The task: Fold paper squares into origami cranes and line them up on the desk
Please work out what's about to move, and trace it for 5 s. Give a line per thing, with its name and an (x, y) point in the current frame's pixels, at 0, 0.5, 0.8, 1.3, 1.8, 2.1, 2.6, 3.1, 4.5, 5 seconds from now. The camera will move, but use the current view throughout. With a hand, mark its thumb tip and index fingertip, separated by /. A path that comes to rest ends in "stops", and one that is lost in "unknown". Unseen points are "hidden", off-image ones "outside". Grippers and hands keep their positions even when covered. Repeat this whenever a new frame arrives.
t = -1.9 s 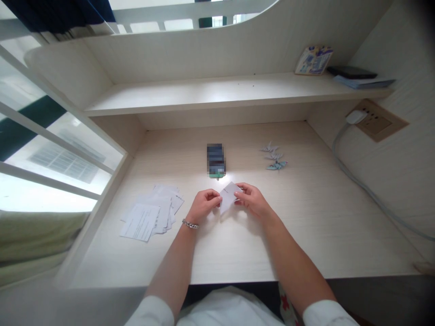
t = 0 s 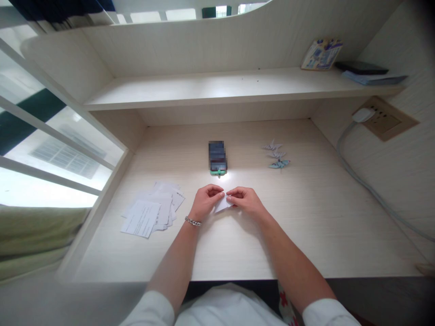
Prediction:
folded white printed paper: (223, 204) (222, 204) (223, 202) (222, 195) (222, 204) (222, 204) (223, 201) (223, 195) stops
right hand: (228, 199)/(226, 196) (227, 198)/(226, 197) (226, 198)/(226, 196) (227, 195)/(227, 194) (227, 198)/(226, 197) (226, 198)/(226, 196) (227, 196)/(226, 196) (228, 195)/(226, 194) (230, 195)/(230, 192) (234, 191)/(231, 188)

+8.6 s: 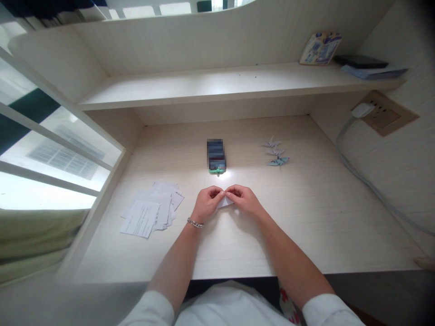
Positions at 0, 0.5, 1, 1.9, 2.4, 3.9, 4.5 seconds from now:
folded white printed paper: (225, 201) (218, 195) (223, 199) (234, 198) (227, 201) (225, 195) (226, 193)
left hand: (225, 193)/(225, 195) (213, 188)/(213, 189) (220, 192)/(220, 194) (218, 197)/(219, 199) (223, 196)/(223, 199) (221, 190)/(221, 193) (221, 190)/(218, 186)
right hand: (228, 194)/(226, 195) (236, 198)/(234, 200) (232, 190)/(231, 192) (240, 186)/(240, 189) (240, 185)/(238, 188) (232, 186)/(231, 190) (228, 191)/(227, 188)

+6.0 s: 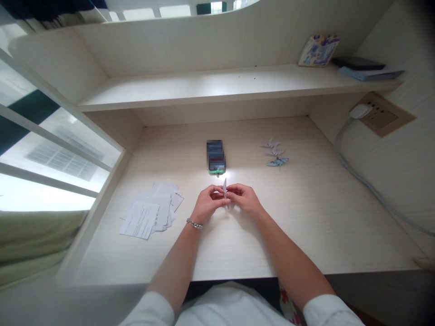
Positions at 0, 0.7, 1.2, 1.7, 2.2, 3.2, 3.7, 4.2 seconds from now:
folded white printed paper: (225, 191) (226, 188) (228, 194) (232, 196) stops
left hand: (229, 202)/(224, 194) (231, 199)/(223, 187) (220, 187)/(223, 189) (224, 192)/(226, 191) (226, 195)/(226, 193) stops

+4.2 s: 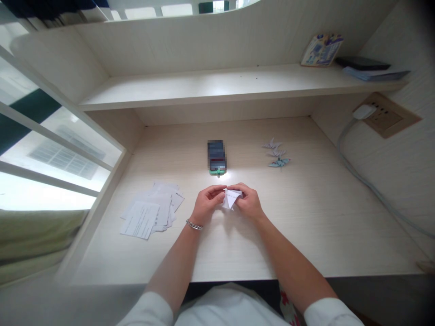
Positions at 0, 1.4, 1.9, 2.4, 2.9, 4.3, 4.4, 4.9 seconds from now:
folded white printed paper: (231, 198) (238, 192) (232, 192) (232, 189) (229, 190) (228, 193) (228, 194) (226, 197)
left hand: (224, 196)/(226, 188) (232, 200)/(237, 194) (224, 196)/(228, 186) (219, 192)/(222, 183) (226, 193)/(223, 187) (226, 194)/(225, 189) (226, 195)/(226, 189) (230, 197)/(229, 198)

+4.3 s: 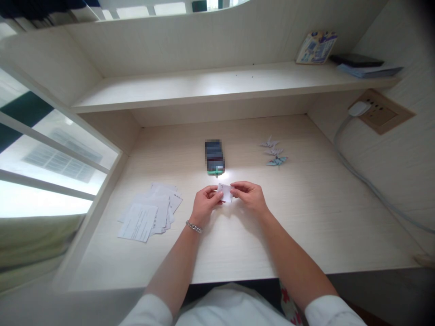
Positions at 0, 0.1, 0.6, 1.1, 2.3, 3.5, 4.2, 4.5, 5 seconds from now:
left hand: (224, 194)/(223, 189) (224, 195)/(224, 190) (228, 197)/(227, 198) (228, 197)/(227, 197) (226, 195)/(227, 194) (231, 198)/(229, 198) (236, 204)/(233, 202) (239, 205)/(233, 203) (231, 200)/(230, 198)

